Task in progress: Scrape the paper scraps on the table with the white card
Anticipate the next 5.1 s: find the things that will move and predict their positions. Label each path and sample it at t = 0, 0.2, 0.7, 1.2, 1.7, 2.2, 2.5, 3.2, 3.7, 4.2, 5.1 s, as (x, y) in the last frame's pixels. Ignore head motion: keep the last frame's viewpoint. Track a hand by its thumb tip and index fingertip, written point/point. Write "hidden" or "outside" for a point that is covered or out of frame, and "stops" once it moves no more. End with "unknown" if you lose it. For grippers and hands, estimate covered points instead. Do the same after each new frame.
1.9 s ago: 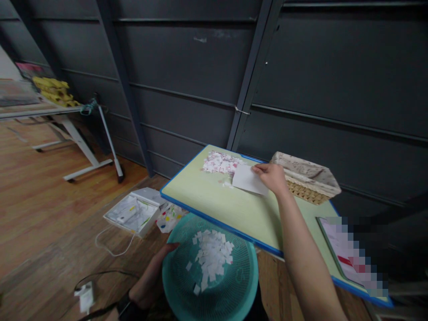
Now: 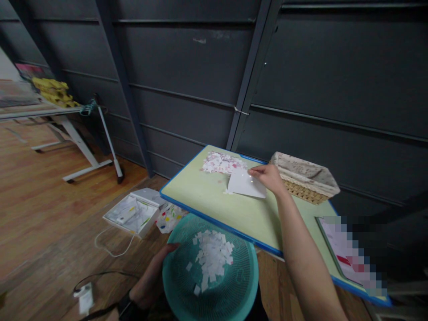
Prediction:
white card: (245, 184) (244, 184) (242, 176) (247, 177) (247, 175) (246, 178) (243, 180) (248, 178) (245, 178) (249, 178) (258, 185)
right hand: (251, 171)/(248, 172) (249, 171)/(246, 172) (250, 167)/(247, 167) (255, 167)/(252, 168) (254, 166)/(251, 167) (253, 167)/(250, 168) (250, 168)/(247, 169) (254, 167)/(251, 169) (251, 168)/(248, 169) (255, 167)/(252, 168) (262, 172)/(259, 174)

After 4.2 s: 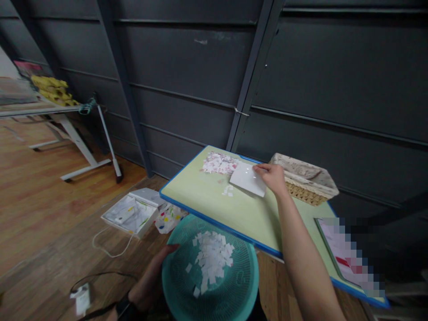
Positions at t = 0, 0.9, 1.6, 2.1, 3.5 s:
white card: (248, 179) (257, 186) (247, 183) (245, 185) (235, 185)
left hand: (182, 248)/(185, 254) (182, 248)/(185, 253) (183, 248)/(185, 253) (183, 249)/(189, 254) (184, 251)/(193, 251)
right hand: (255, 168)/(252, 169) (262, 173)/(259, 175) (253, 171)/(251, 173) (250, 174)/(248, 177) (242, 174)/(239, 177)

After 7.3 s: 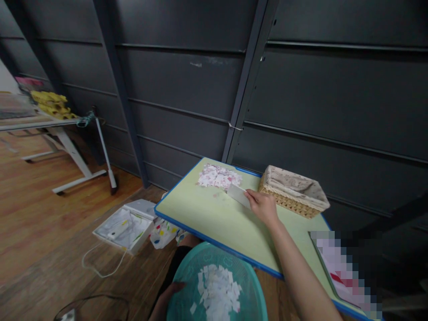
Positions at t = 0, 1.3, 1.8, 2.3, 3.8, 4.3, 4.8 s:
white card: (239, 195) (196, 201) (235, 197) (237, 181) (233, 187) (236, 188) (236, 188)
teal plastic colander: (217, 296) hidden hidden hidden hidden (198, 303) (198, 301)
right hand: (247, 194)/(244, 194) (200, 216)/(195, 205) (239, 209)/(235, 203) (247, 175)/(246, 176) (241, 180)/(239, 178) (244, 180)/(242, 178) (245, 179)/(243, 178)

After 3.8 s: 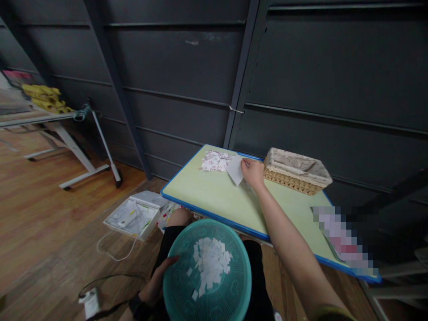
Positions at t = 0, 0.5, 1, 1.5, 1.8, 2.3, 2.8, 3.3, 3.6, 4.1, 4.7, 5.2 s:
white card: (235, 169) (238, 170) (239, 170) (241, 170) (238, 171) (243, 172) (244, 175) (245, 175) (243, 176) (240, 176) (247, 180) (242, 183)
teal plastic colander: hidden (208, 272) (208, 271) (207, 271) (207, 271) (207, 270) (206, 271) (206, 271) (207, 270) (207, 270) (207, 270) (209, 261)
right hand: (244, 162)/(241, 161) (246, 161)/(244, 161) (248, 161)/(245, 161) (250, 161)/(247, 161) (246, 162)/(244, 162) (251, 163)/(248, 163) (252, 166)/(248, 166) (252, 165)/(248, 166) (250, 166)/(246, 167) (247, 167)/(244, 167) (250, 169)/(247, 171) (244, 174)/(243, 173)

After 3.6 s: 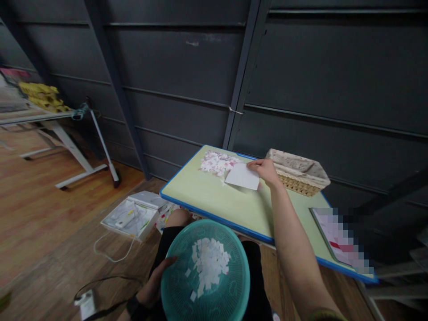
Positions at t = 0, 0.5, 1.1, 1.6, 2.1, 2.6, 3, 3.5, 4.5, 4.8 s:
white card: (242, 177) (239, 177) (246, 181) (241, 184) (231, 184) (234, 180) (235, 186) (230, 196) (223, 189) (243, 167)
teal plastic colander: (205, 272) (205, 272) (205, 272) (207, 262) (209, 259) (210, 263) (209, 261) (208, 258) (207, 257) (205, 255)
left hand: (179, 258)/(184, 262) (179, 259)/(185, 261) (178, 259)/(184, 261) (181, 250)/(187, 246) (182, 242)/(182, 236) (180, 245)/(185, 242) (180, 242)/(184, 239) (180, 243)/(186, 241) (180, 243)/(186, 241) (178, 245)/(183, 244)
right hand: (249, 167)/(245, 167) (246, 167)/(243, 168) (249, 170)/(247, 172) (243, 175)/(242, 174) (236, 179)/(238, 178) (237, 174)/(239, 175) (237, 178)/(240, 180) (232, 189)/(233, 189) (228, 180)/(230, 181) (254, 159)/(251, 160)

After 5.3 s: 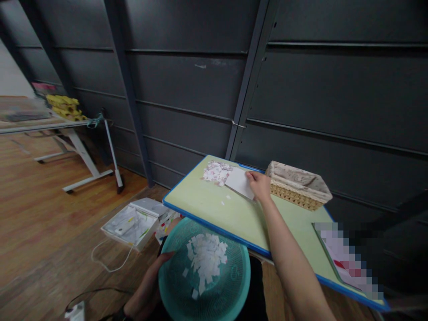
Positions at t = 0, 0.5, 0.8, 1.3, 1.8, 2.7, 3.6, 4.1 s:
white card: (240, 183) (243, 189) (234, 199) (229, 200) (218, 217) (243, 179) (244, 183) (246, 183)
right hand: (248, 174)/(245, 175) (247, 178)/(246, 181) (237, 190)/(241, 192) (233, 193)/(237, 193) (220, 207)/(223, 206) (249, 173)/(250, 172) (250, 174)/(249, 175) (253, 173)/(253, 175)

